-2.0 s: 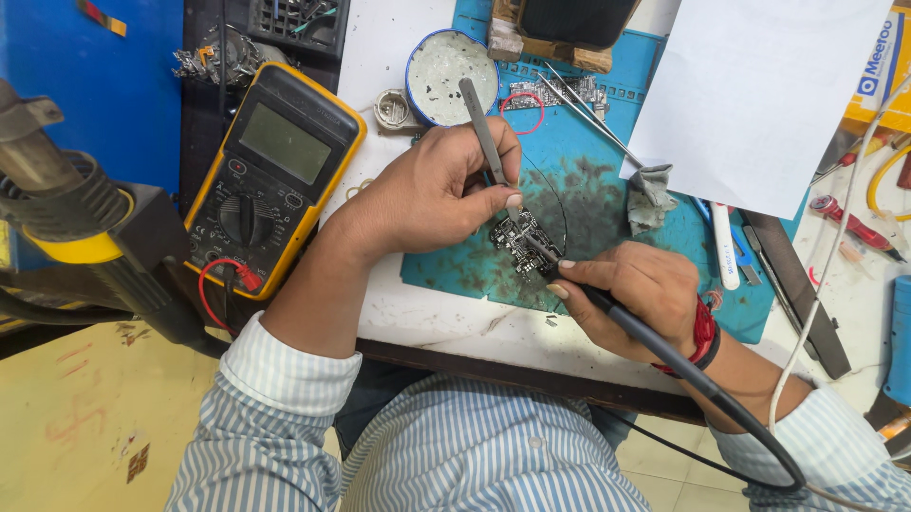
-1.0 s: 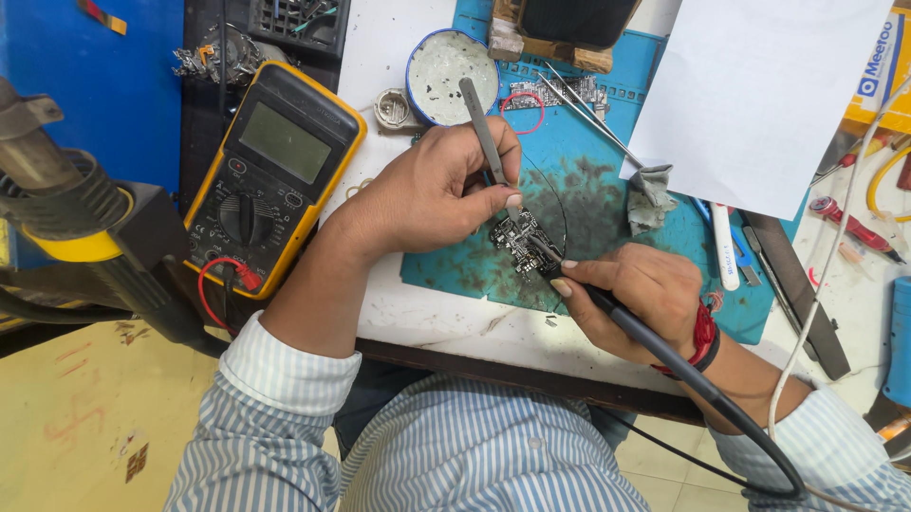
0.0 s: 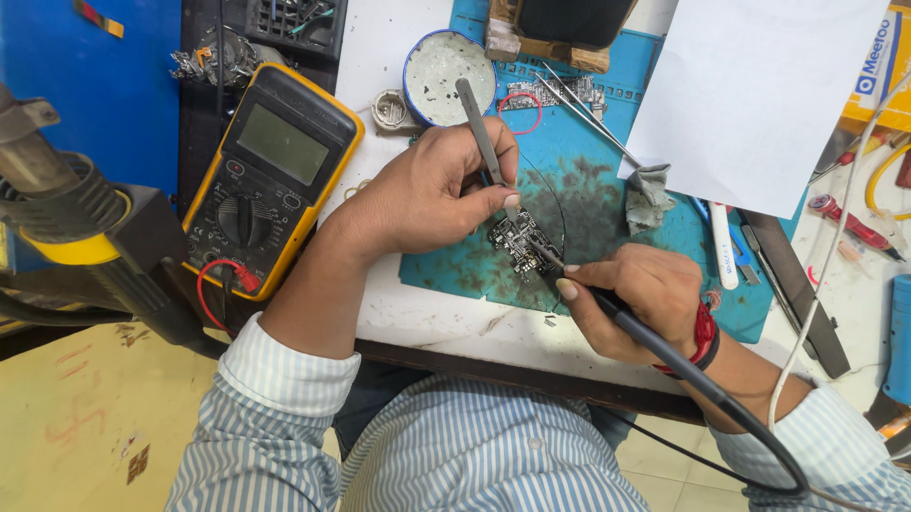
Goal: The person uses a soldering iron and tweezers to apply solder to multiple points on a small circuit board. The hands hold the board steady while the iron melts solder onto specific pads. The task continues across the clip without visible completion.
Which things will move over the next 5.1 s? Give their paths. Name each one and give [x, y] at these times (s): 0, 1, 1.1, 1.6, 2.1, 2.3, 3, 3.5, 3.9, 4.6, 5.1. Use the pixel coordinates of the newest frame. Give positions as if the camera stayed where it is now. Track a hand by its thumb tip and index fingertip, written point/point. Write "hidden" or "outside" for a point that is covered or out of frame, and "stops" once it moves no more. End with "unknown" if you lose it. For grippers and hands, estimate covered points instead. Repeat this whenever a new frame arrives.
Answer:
black soldering iron: [619, 314] [619, 314] [619, 314] [641, 295] [607, 320] [588, 304] [638, 291] [614, 319] [612, 319] stops
flat grey metal tweezers: [484, 142] [483, 141] [484, 141] [482, 139] [411, 183] [405, 252] [436, 266] stops
left hand: [511, 203]/[504, 179] [511, 203]/[504, 179] [512, 203]/[504, 179] [510, 199]/[501, 178] [462, 196]/[444, 182] [449, 243]/[427, 233] [484, 260]/[476, 252] stops
right hand: [567, 279]/[579, 272] [564, 279]/[582, 276] [565, 281]/[580, 275] [588, 256]/[594, 237] [566, 281]/[559, 259] [551, 292]/[549, 233] [586, 264]/[599, 237] [562, 297]/[582, 288] [563, 298]/[584, 290] [561, 292]/[583, 284] [559, 288]/[583, 282]

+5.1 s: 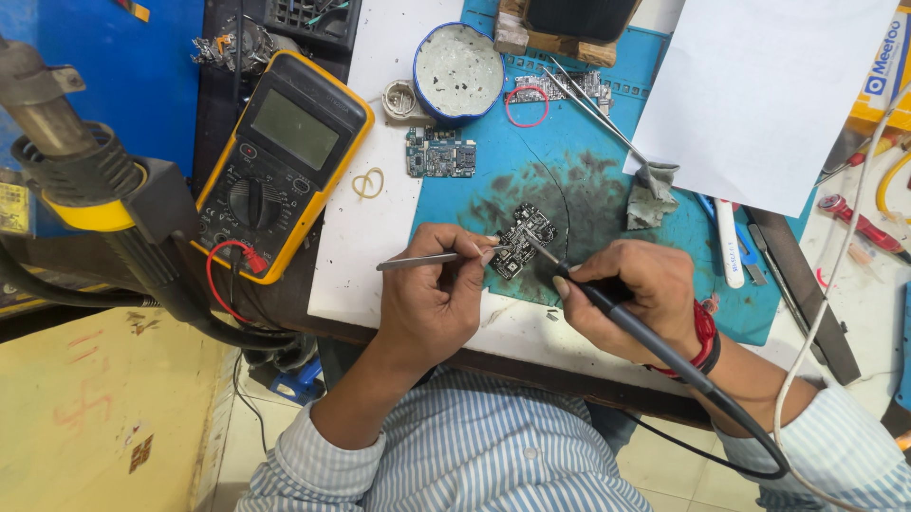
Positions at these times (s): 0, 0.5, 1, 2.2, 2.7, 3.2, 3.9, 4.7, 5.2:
black soldering iron: [611, 309] [611, 312] [613, 308] [623, 293] [619, 303] stops
right hand: [560, 283]/[585, 277] [560, 287]/[584, 278] [561, 283]/[584, 273] [572, 264]/[591, 243] [556, 288]/[572, 265] stops

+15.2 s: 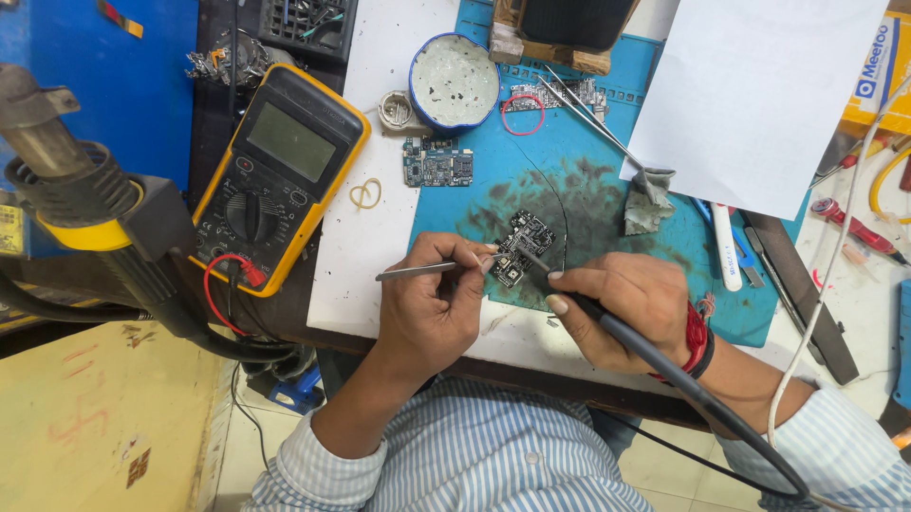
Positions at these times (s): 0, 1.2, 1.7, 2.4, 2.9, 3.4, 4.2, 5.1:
right hand: [556, 293]/[561, 276] [559, 290]/[566, 276] [558, 291]/[564, 274] [557, 290]/[565, 273] [558, 284]/[585, 264] [556, 296]/[576, 272] stops

